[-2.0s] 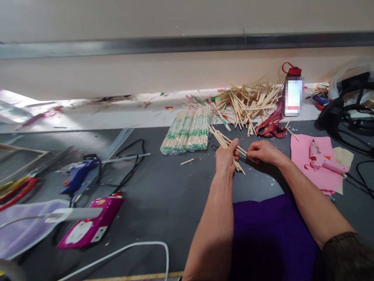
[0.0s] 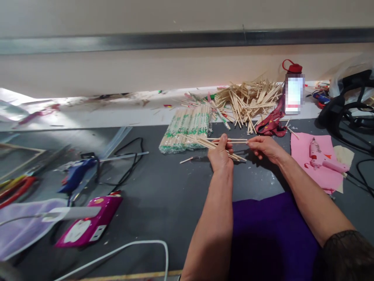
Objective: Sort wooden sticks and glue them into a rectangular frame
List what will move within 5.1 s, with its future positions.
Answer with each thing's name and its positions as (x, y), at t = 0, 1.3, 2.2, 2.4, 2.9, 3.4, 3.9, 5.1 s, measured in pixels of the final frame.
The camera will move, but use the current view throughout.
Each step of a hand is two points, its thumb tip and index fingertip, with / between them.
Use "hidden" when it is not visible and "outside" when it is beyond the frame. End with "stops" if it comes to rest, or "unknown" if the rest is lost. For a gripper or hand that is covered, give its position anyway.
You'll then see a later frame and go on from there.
bundle of wooden sticks: (217, 148) (228, 150) (232, 148) stops
left hand: (226, 132)/(221, 140) (240, 136)/(235, 144) (235, 140)/(239, 141) (235, 139)/(239, 141) (235, 139)/(239, 140) stops
right hand: (246, 146)/(246, 145) (267, 131)/(265, 134) (298, 128)/(292, 124) (301, 127)/(295, 120) (277, 128)/(273, 128) (277, 128)/(279, 129) (259, 121)/(257, 121) (249, 107)/(246, 107)

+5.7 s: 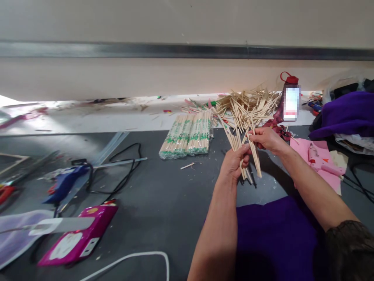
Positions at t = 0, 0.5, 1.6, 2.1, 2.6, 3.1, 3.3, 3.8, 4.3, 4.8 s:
bundle of wooden sticks: (237, 150) (242, 152) (230, 153) (222, 150) stops
thin wooden stick: hidden hidden (258, 154) (261, 146) stops
thin wooden stick: hidden hidden (274, 162) (277, 149) (268, 174) stops
thin wooden stick: hidden hidden (258, 156) (268, 143) (274, 174) stops
left hand: (252, 145)/(250, 149) (257, 149)/(251, 150) (248, 148)/(241, 152) (226, 136)/(223, 143) (233, 138)/(229, 145) (230, 138)/(228, 144) (227, 141)/(226, 145) (236, 137)/(232, 142) (230, 137)/(228, 143) (233, 139)/(227, 144)
right hand: (247, 137)/(247, 140) (256, 136)/(256, 141) (261, 143)/(265, 146) (277, 133)/(277, 137) (244, 159)/(243, 164) (244, 158)/(249, 162) (245, 151)/(250, 156) (250, 155)/(250, 158) (255, 152)/(250, 151) (249, 156)/(247, 159)

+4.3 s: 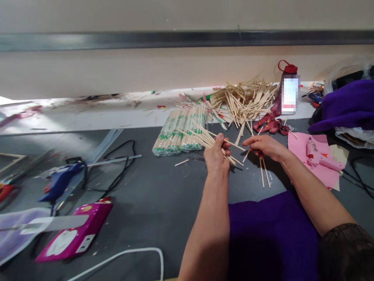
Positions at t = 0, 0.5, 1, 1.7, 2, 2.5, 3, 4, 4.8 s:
bundle of wooden sticks: (216, 146) (217, 145) (231, 148) (240, 152) (240, 152) (237, 149) (234, 151) (244, 154) (242, 152)
thin wooden stick: (261, 170) (261, 170) (261, 170) (261, 170) (261, 170) (261, 170) (261, 170) (256, 155) (251, 157)
left hand: (223, 133)/(222, 139) (227, 134)/(221, 140) (243, 139)/(242, 143) (256, 147)/(251, 149) (257, 146)/(255, 150) (246, 138)/(245, 142) (247, 141)/(242, 142) (259, 146)/(258, 151) (258, 148)/(253, 148)
right hand: (251, 147)/(245, 147) (245, 151)/(243, 154) (254, 141)/(249, 141) (253, 138)/(251, 138) (254, 138)/(252, 137) (268, 130)/(270, 133) (259, 151)/(259, 151) (258, 131)/(261, 133) (257, 137)/(254, 138)

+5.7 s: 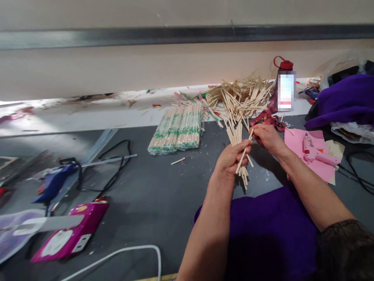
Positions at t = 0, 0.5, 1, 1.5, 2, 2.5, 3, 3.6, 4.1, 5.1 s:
bundle of wooden sticks: (238, 154) (238, 154) (239, 152) (219, 150) (223, 148) (223, 149) (229, 149) (239, 148) (240, 147) (241, 152)
thin wooden stick: (251, 138) (251, 138) (251, 138) (251, 138) (250, 147) (250, 144) (250, 144) hidden hidden hidden
left hand: (251, 142)/(251, 145) (245, 139)/(250, 141) (251, 142)/(254, 144) (220, 128)/(222, 138) (230, 133)/(230, 139) (233, 136)/(233, 135) (244, 139)/(239, 140) (256, 149)/(249, 148) (257, 149)/(250, 148) (257, 146)/(256, 150)
right hand: (255, 133)/(250, 135) (262, 125)/(260, 126) (258, 134)/(255, 130) (256, 133)/(256, 134) (250, 134)/(251, 138) (245, 156)/(248, 159) (251, 141)/(247, 142) (256, 129)/(250, 130) stops

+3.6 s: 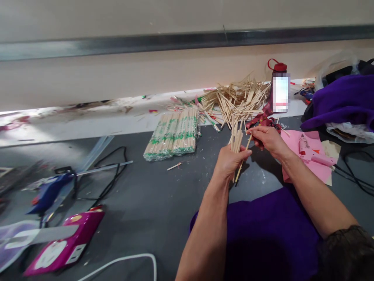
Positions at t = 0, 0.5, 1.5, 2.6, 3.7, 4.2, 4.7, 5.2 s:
bundle of wooden sticks: (235, 151) (236, 151) (236, 156) (223, 153) (226, 156) (218, 152) (215, 153) (218, 153)
thin wooden stick: hidden hidden hidden (248, 146) (241, 156) (232, 147) (223, 146) hidden
left hand: (252, 152)/(245, 151) (253, 152)/(246, 152) (252, 149)/(251, 153) (233, 138)/(227, 147) (239, 140)/(241, 143) (228, 138)/(223, 142) (210, 142)/(212, 142) (212, 142)/(214, 141)
right hand: (251, 132)/(246, 134) (253, 134)/(247, 136) (251, 133)/(248, 135) (243, 147)/(249, 147) (235, 150)/(243, 152) (240, 157)/(242, 162) (247, 157)/(249, 163) (235, 159)/(240, 161)

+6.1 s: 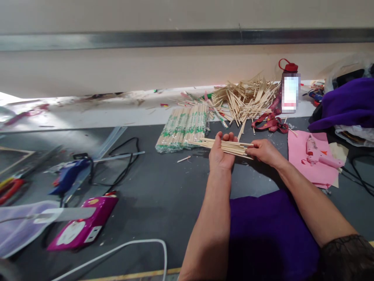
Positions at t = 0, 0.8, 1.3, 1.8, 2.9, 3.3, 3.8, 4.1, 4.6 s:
bundle of wooden sticks: (225, 148) (222, 148) (229, 147) (224, 146) (220, 143) (218, 143) (221, 144) (221, 142) (222, 140)
flat-ended wooden stick: (241, 130) (243, 130) (237, 137) (237, 136) (229, 136) (229, 137) (229, 138) (231, 138) (232, 137)
left hand: (220, 134)/(221, 135) (225, 134)/(226, 138) (242, 136)/(238, 140) (237, 139)/(234, 138) (232, 130)/(228, 134) (225, 129)/(223, 135) (231, 131)/(227, 133) (234, 132)/(229, 132) (236, 131)/(230, 133)
right hand: (247, 151)/(249, 156) (243, 139)/(244, 141) (241, 158)/(244, 160) (249, 147)/(249, 150) (252, 151)/(246, 155) (252, 148)/(249, 149) (246, 151)/(246, 155) (246, 155)/(242, 156) (245, 153)/(243, 158)

